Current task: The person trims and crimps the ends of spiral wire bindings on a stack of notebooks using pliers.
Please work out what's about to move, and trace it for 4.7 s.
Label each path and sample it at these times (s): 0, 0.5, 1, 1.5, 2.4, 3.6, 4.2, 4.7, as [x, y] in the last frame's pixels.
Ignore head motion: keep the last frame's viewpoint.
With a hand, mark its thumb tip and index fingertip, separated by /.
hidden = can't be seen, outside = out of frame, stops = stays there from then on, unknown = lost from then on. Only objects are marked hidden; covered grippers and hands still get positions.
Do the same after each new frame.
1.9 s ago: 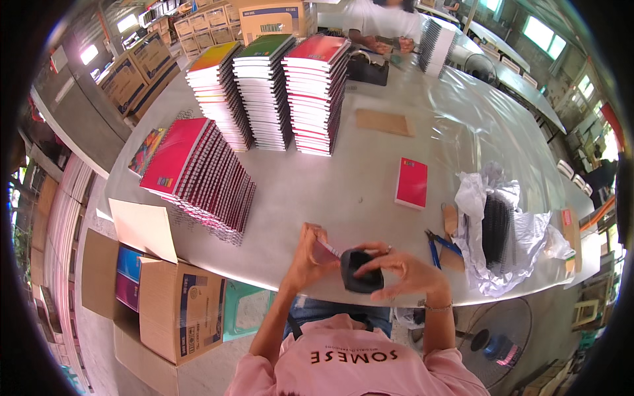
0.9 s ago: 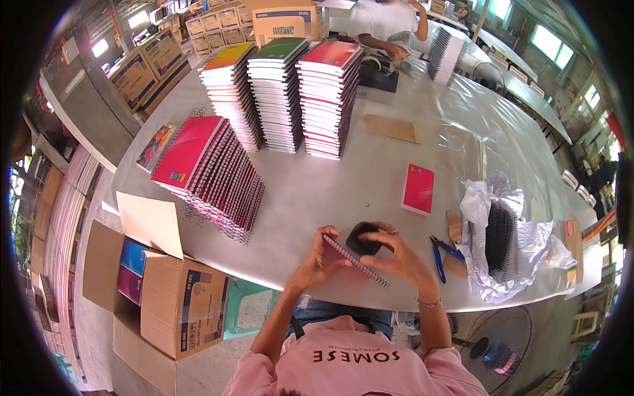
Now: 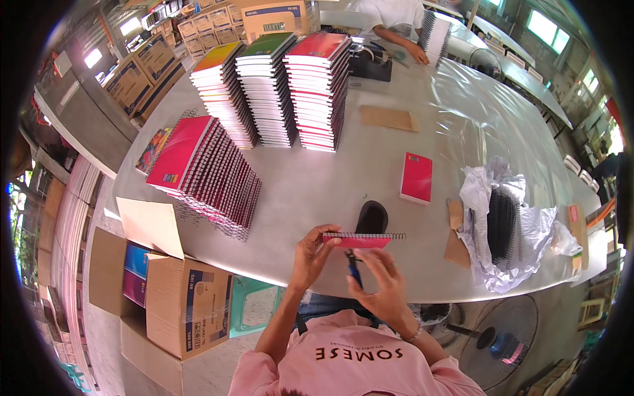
red spiral notebook: [358, 241] [362, 243] [334, 226] [152, 112] [187, 150] [177, 149] stops
red spiral notebook: [417, 177] [417, 177] [417, 177] [417, 177] [417, 177] [394, 222] [321, 242] [321, 247]
blue-handled pliers: [355, 269] [341, 269] [402, 259] [427, 240] stops
left hand: [337, 240]/[337, 228] [332, 247]/[337, 236] [306, 235]/[303, 221] [114, 81]/[134, 62] [222, 159]/[212, 114] [377, 215]/[394, 208] [315, 243]/[322, 236] [354, 256]/[335, 241]
right hand: [351, 277]/[358, 250] [337, 276]/[342, 255] [392, 259]/[392, 244] [429, 228]/[430, 221] [428, 203]/[428, 198] [413, 227]/[413, 211] [514, 250]/[519, 249] [510, 230]/[509, 223]

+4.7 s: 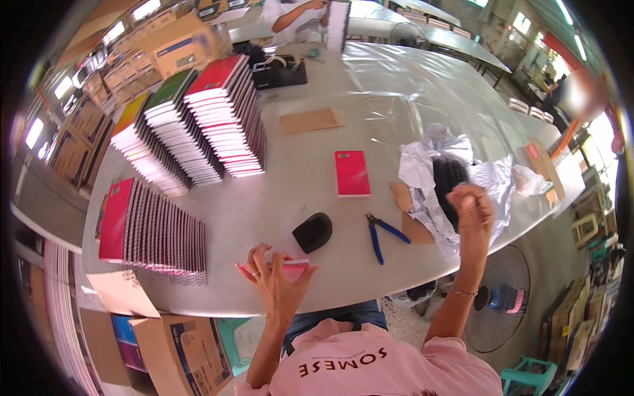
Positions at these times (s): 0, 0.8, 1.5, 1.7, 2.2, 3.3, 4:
curved black rubber pad: [312, 233] [312, 233] [312, 233] [312, 233] [312, 233] [312, 259] [306, 258]
black spiral wire coil: [464, 201] [321, 255] [315, 255] [317, 253] [319, 250] [329, 283] [326, 279]
left hand: [311, 268]/[287, 261] [308, 266]/[290, 259] [306, 264]/[287, 257] [300, 264]/[283, 253] [291, 265]/[261, 253] [296, 274]/[260, 254] [297, 276]/[256, 243]
right hand: [462, 197]/[459, 189] [322, 261]/[323, 252] [314, 261]/[315, 252] [312, 258]/[313, 252] [303, 259]/[306, 253] [328, 280]/[315, 269] [313, 273]/[307, 256]

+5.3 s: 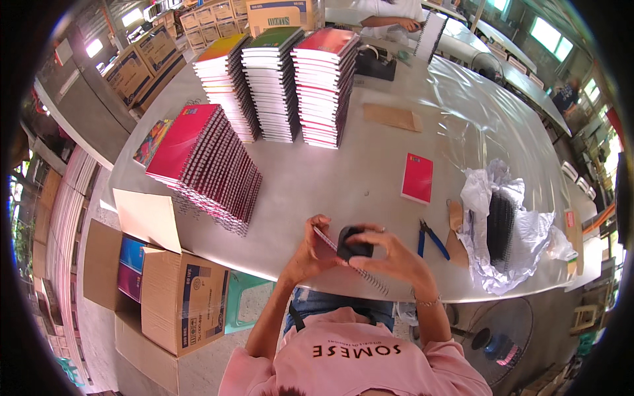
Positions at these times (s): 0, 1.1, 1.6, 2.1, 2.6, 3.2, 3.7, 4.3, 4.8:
red spiral notebook: [332, 248] [353, 240] [353, 242] [356, 244] [355, 237] [258, 168] [176, 137] stops
curved black rubber pad: [355, 244] [403, 240] stops
blue-handled pliers: [428, 236] [425, 238] [386, 257] [346, 268] [345, 277] [426, 241] [427, 244] [433, 241] [433, 241]
black spiral wire coil: [355, 265] [364, 235] [363, 238] [364, 238] [357, 227] [249, 145] [163, 124] stops
left hand: [344, 262]/[326, 219] [340, 239]/[330, 228] [337, 243]/[333, 232] [326, 247]/[332, 234] [327, 249]/[332, 234] [224, 185]/[200, 162] [146, 140]/[144, 142] [129, 158]/[131, 152] [380, 202]/[393, 177]
right hand: [352, 264]/[351, 247] [408, 255]/[429, 233] [375, 278]/[394, 243] [341, 288]/[349, 254] [338, 296]/[347, 261] [421, 255]/[433, 232] [422, 244]/[430, 228] [413, 188]/[429, 181] [425, 196]/[445, 161]

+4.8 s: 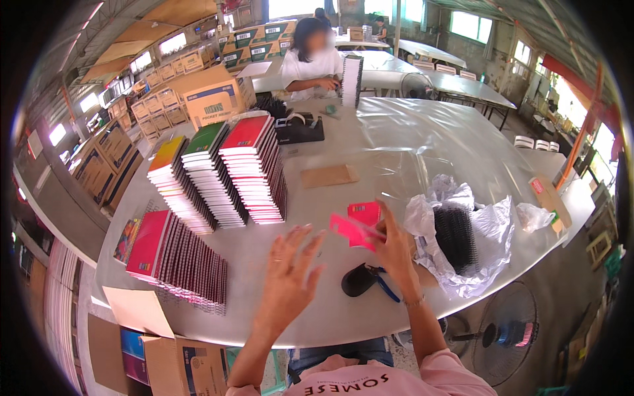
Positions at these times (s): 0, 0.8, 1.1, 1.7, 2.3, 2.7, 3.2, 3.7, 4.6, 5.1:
red spiral notebook: [357, 232] [294, 293] [293, 294] [296, 295] [298, 295] [298, 293] [296, 291] [300, 293] [299, 304] [295, 307]
black spiral wire coil: hidden hidden [476, 241] [441, 242] [339, 284] [339, 287] [337, 285] [345, 291] [354, 304] [348, 307]
loose red notebook cover: [365, 213] [365, 213] [365, 213] [365, 213] [365, 213] [365, 213] [365, 213] [365, 213] [333, 270] [329, 255]
left hand: [319, 263]/[321, 241] [296, 295]/[296, 288] [318, 299]/[302, 289] [325, 295]/[305, 288] [323, 293]/[307, 287] [324, 294]/[307, 286] [321, 292]/[305, 284] [314, 295]/[297, 284] [311, 307]/[296, 296] [309, 310]/[294, 299]
right hand: [371, 240]/[379, 203] [470, 252]/[476, 246] [477, 249]/[480, 248] [424, 246]/[451, 214] [341, 287]/[336, 281] [345, 284]/[337, 283] [331, 288]/[333, 283] [352, 275]/[354, 270] [346, 267]/[344, 249] [343, 251]/[341, 228]

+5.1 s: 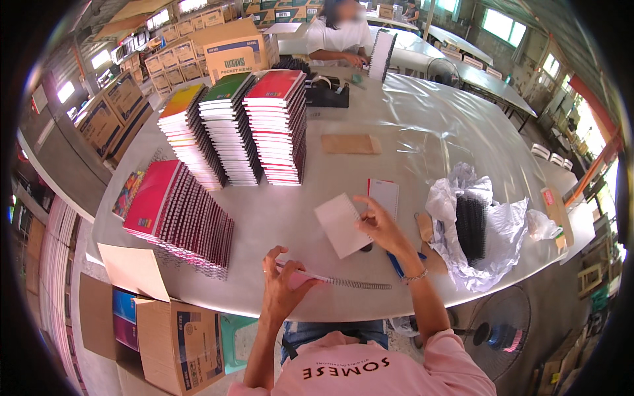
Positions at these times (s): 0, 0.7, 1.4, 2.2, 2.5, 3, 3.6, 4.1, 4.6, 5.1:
red spiral notebook: [300, 278] [299, 278] [300, 275] [299, 275] [300, 275] [305, 267] [306, 267] [304, 266] [303, 266] [321, 274]
curved black rubber pad: [366, 247] [366, 247] [341, 240] [369, 268] [369, 270] [368, 269] [345, 285] [333, 278] [326, 278] [330, 269]
black spiral wire coil: [357, 284] [355, 287] [355, 289] [348, 292] [345, 295] [344, 290] [353, 297] [351, 290] [345, 291] [346, 279]
loose red notebook cover: [344, 226] [384, 207] [375, 209] stops
left hand: [315, 283]/[302, 269] [316, 284]/[301, 269] [319, 285]/[300, 265] [313, 281]/[286, 257] [314, 280]/[289, 259] [323, 281]/[281, 234] [323, 286]/[290, 236] [324, 286]/[291, 236] [312, 282]/[293, 239] [324, 280]/[299, 240]
right hand: [359, 224]/[359, 200] [398, 213]/[394, 204] [335, 256]/[346, 230] [340, 287]/[334, 268] [340, 288]/[340, 268] [347, 287]/[347, 268] [347, 299]/[338, 278] [340, 293]/[330, 275] [336, 293]/[326, 277] [342, 271]/[326, 264]

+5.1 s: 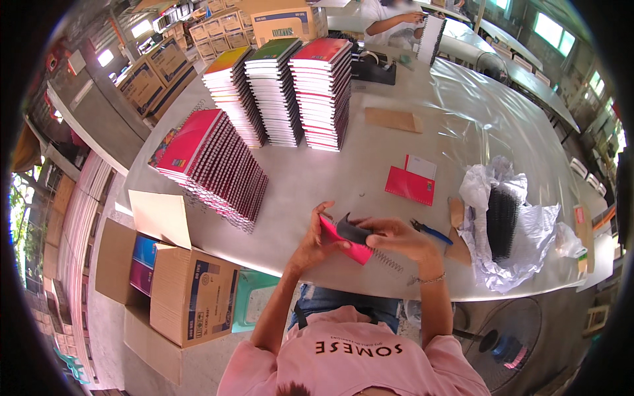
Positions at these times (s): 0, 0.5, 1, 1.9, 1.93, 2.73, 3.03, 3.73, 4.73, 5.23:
red spiral notebook: [346, 241] [346, 239] [347, 240] [348, 242] [348, 241] [346, 247] [348, 245] [356, 244] [356, 240] [219, 139]
curved black rubber pad: [355, 231] [354, 225] [364, 226] [364, 219] [363, 219] [355, 222] [367, 211] stops
blue-handled pliers: [426, 231] [426, 231] [426, 231] [426, 231] [426, 231] [426, 231] [426, 231] [387, 258] [342, 279] [427, 241]
black spiral wire coil: [369, 248] [369, 245] [366, 243] [368, 247] [367, 247] [360, 248] [359, 243] [366, 237] [360, 231] [201, 119]
left hand: [348, 247]/[330, 203] [340, 236]/[333, 210] [338, 233]/[332, 214] [337, 232]/[335, 217] [337, 233]/[334, 218] [336, 234]/[338, 212] [336, 233]/[337, 217] [342, 244]/[339, 237] [329, 251]/[333, 239] [180, 154]/[172, 141]
right hand: [367, 238]/[352, 230] [365, 233]/[352, 225] [376, 235]/[364, 230] [376, 224]/[369, 222] [376, 225]/[368, 223] [355, 236]/[358, 233] [364, 223]/[372, 207] [380, 271]/[398, 244] [348, 275]/[341, 268] [418, 251]/[425, 235]

